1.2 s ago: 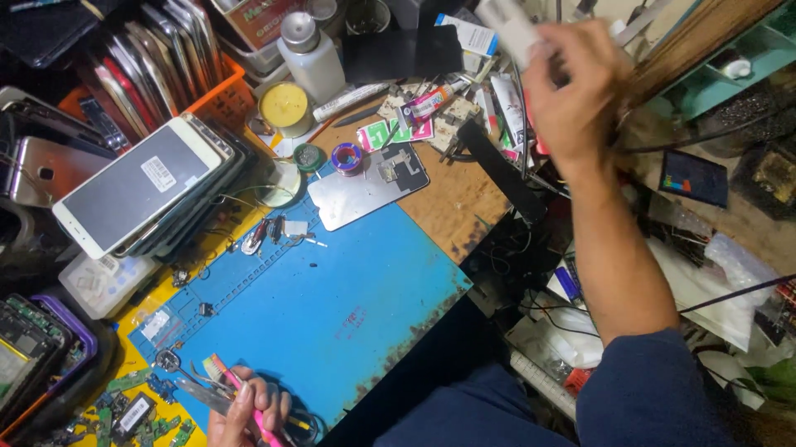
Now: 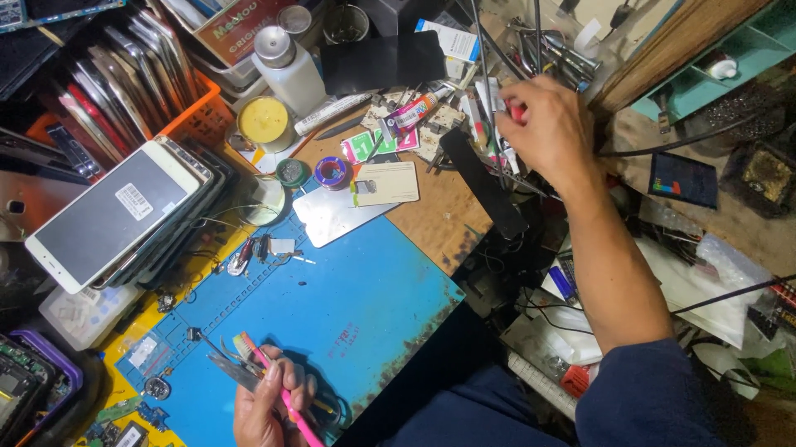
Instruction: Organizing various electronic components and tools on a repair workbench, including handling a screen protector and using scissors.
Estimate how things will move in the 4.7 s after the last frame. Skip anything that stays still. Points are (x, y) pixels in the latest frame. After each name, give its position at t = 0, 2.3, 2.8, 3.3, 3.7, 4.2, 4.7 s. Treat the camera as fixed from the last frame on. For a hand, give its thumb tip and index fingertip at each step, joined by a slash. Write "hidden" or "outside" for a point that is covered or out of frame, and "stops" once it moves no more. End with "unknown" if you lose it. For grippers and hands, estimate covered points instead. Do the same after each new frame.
bunch of tools with pink brush and scissors: (274, 385) hidden hidden (558, 77) (552, 63) stops
long black strip: (483, 183) (483, 183) (483, 183) (483, 183) (483, 183) (476, 164) (460, 200)
left hand: (276, 367)/(278, 351) (367, 341)/(368, 323) (364, 341)/(367, 324) (365, 346)/(369, 329) (366, 362)/(365, 342) (494, 251)/(516, 206) (464, 239)/(462, 218)

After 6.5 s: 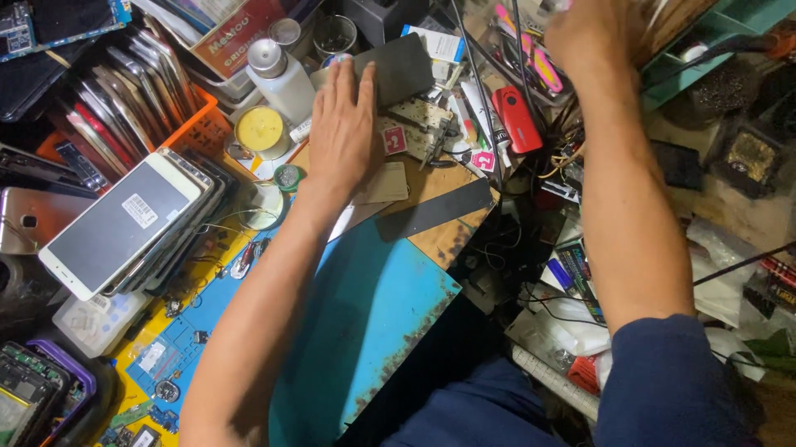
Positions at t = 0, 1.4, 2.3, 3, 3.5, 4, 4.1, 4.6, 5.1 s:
black GLASS screen protector: (386, 72) (303, 249) (334, 349) stops
pink and orange glue tube: hidden (273, 250) (310, 351) (312, 350) (311, 352) (311, 352) (309, 354) (311, 354) (316, 352)
slim white tube: (302, 129) (322, 145) hidden hidden hidden hidden hidden hidden hidden
large white glue tube with black lettering: (481, 109) (481, 109) (481, 109) (481, 109) (482, 111) (504, 43) (508, 29) (505, 55) (505, 55)
left hand: (349, 123)/(367, 62) (284, 281)/(279, 262) (323, 374)/(317, 345) (326, 373)/(318, 346) (327, 373)/(318, 349) (326, 374)/(318, 351) (325, 375)/(317, 351) (327, 374)/(320, 350) (330, 376)/(322, 347)
right hand: (556, 16)/outside (344, 131)/(327, 119) (531, 20)/(534, 7) (495, 115)/(490, 99) (486, 147)/(485, 101) (534, 55)/outside (529, 65)/(524, 26) (456, 126)/(472, 86) (464, 141)/(463, 99)

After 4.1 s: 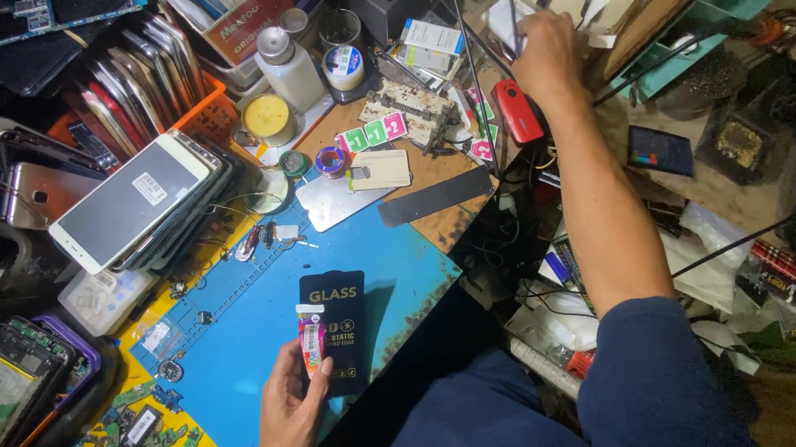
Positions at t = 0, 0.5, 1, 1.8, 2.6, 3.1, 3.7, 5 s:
round tin lid: (269, 190) (269, 190) (269, 190) (269, 190) (264, 194) (326, 213) (321, 174) (265, 114)
large white glue tube with black lettering: (506, 25) (505, 48) stops
right hand: (526, 60)/(521, 23) (456, 117)/(471, 79) (464, 133)/(462, 92) (289, 92)/(282, 75) (294, 210)/(283, 199) (334, 204)/(319, 177) (322, 161)/(303, 168) (261, 145)/(240, 102)

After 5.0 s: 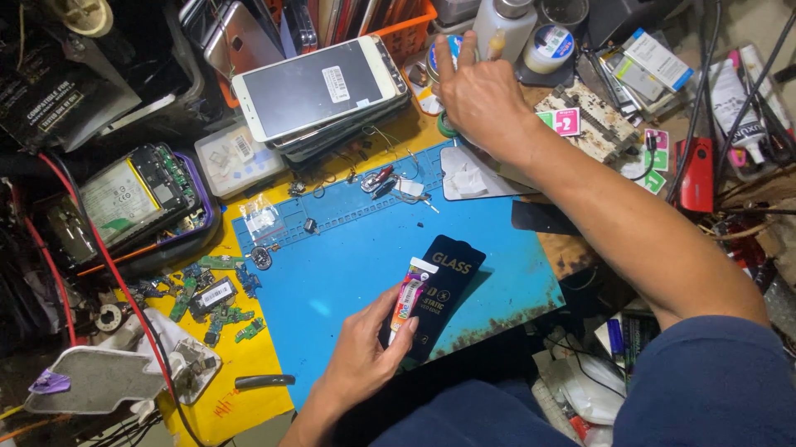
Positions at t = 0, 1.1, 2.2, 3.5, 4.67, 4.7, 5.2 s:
beige card: (556, 165) (556, 165) (556, 165) (566, 166) (663, 122) stops
silver phone display panel: (479, 175) (479, 175) (479, 175) (479, 175) (513, 144) stops
small green round spool: (446, 125) (451, 58) stops
worn beige circuit board holder: (590, 122) (590, 122) (582, 133) (614, 127) stops
green and pink numbered sticker strip: (556, 122) (556, 122) (584, 77) (541, 95) (541, 95) (544, 95) (535, 96)
right hand: (433, 87)/(437, 35) (442, 78)/(462, 55) (570, 96)/(587, 51) (549, 150)/(548, 122) (529, 123)/(541, 108) (538, 112)/(543, 95) (528, 106)/(524, 76)

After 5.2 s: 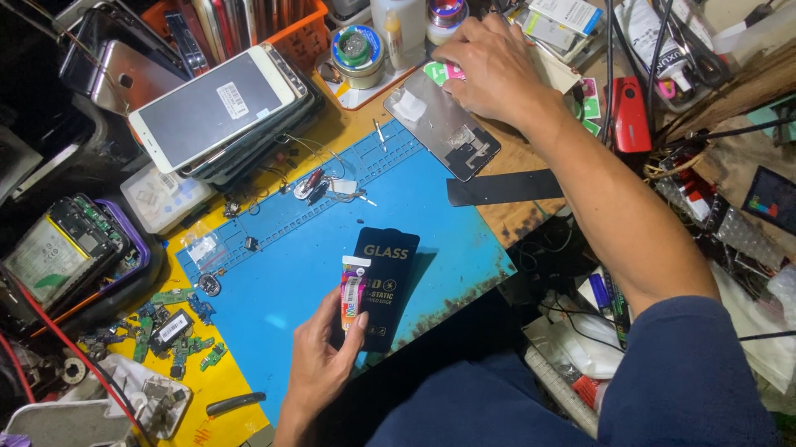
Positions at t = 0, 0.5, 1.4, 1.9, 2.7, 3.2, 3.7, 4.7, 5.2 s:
black GLASS screen protector: (379, 288) (359, 279) (379, 219) (393, 228) (406, 201) (401, 204) (406, 201) (575, 41) (535, 63)
pink and orange glue tube: (352, 291) (328, 277) (350, 220) (373, 227) (397, 199) (392, 202) (397, 202) (602, 53) hidden
long black strip: (505, 187) (505, 187) (498, 113) (494, 64) (542, 64) stops
green and pink numbered sticker strip: (444, 73) (479, 52) (479, 52) (451, 47) (439, 47) stops
small dark hand tool: hidden hidden hidden hidden (527, 142) (603, 120) hidden hidden hidden
left hand: (365, 320)/(354, 282) (335, 306)/(334, 273) (365, 250)/(355, 230) (393, 254)/(368, 211) (401, 231)/(365, 179) (397, 233)/(359, 182) (401, 234)/(365, 179) (492, 235)/(483, 201) (401, 308)/(405, 281)
right hand: (448, 83)/(438, 54) (487, 104)/(493, 78) (542, 64)/(541, 84) (508, 60)/(509, 65) (539, 156)/(545, 144) (641, 142)/(631, 131) (696, 33)/(690, 33) (582, 49)/outside (568, 1)/(562, 29)

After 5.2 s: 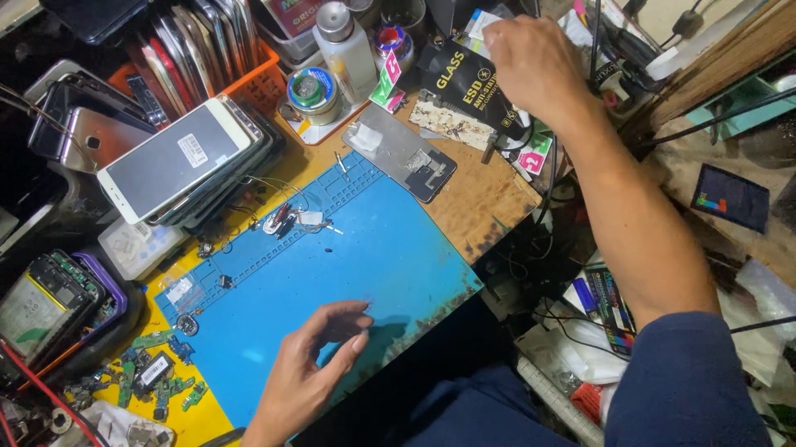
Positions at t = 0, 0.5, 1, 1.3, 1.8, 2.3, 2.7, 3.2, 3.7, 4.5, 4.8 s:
black GLASS screen protector: (470, 87) (470, 87) (470, 87) (481, 85) (647, 224) (662, 213) (482, 82) (555, 84) (474, 93) (679, 268) (685, 261)
left hand: (362, 334)/(369, 306) (321, 344)/(323, 327) (325, 344)/(327, 327) (326, 346)/(329, 329) (327, 349)/(329, 334) (329, 355)/(329, 338) (330, 356)/(332, 336) stops
right hand: (499, 30)/(499, 54) outside (533, 80)/(526, 28) (537, 108)/(517, 88) (735, 243)/(726, 217) (701, 248)/(718, 241) (534, 119)/(507, 95) (575, 90)/(568, 79) (543, 110)/(521, 93) (750, 299)/(737, 281) (713, 280)/(718, 265)

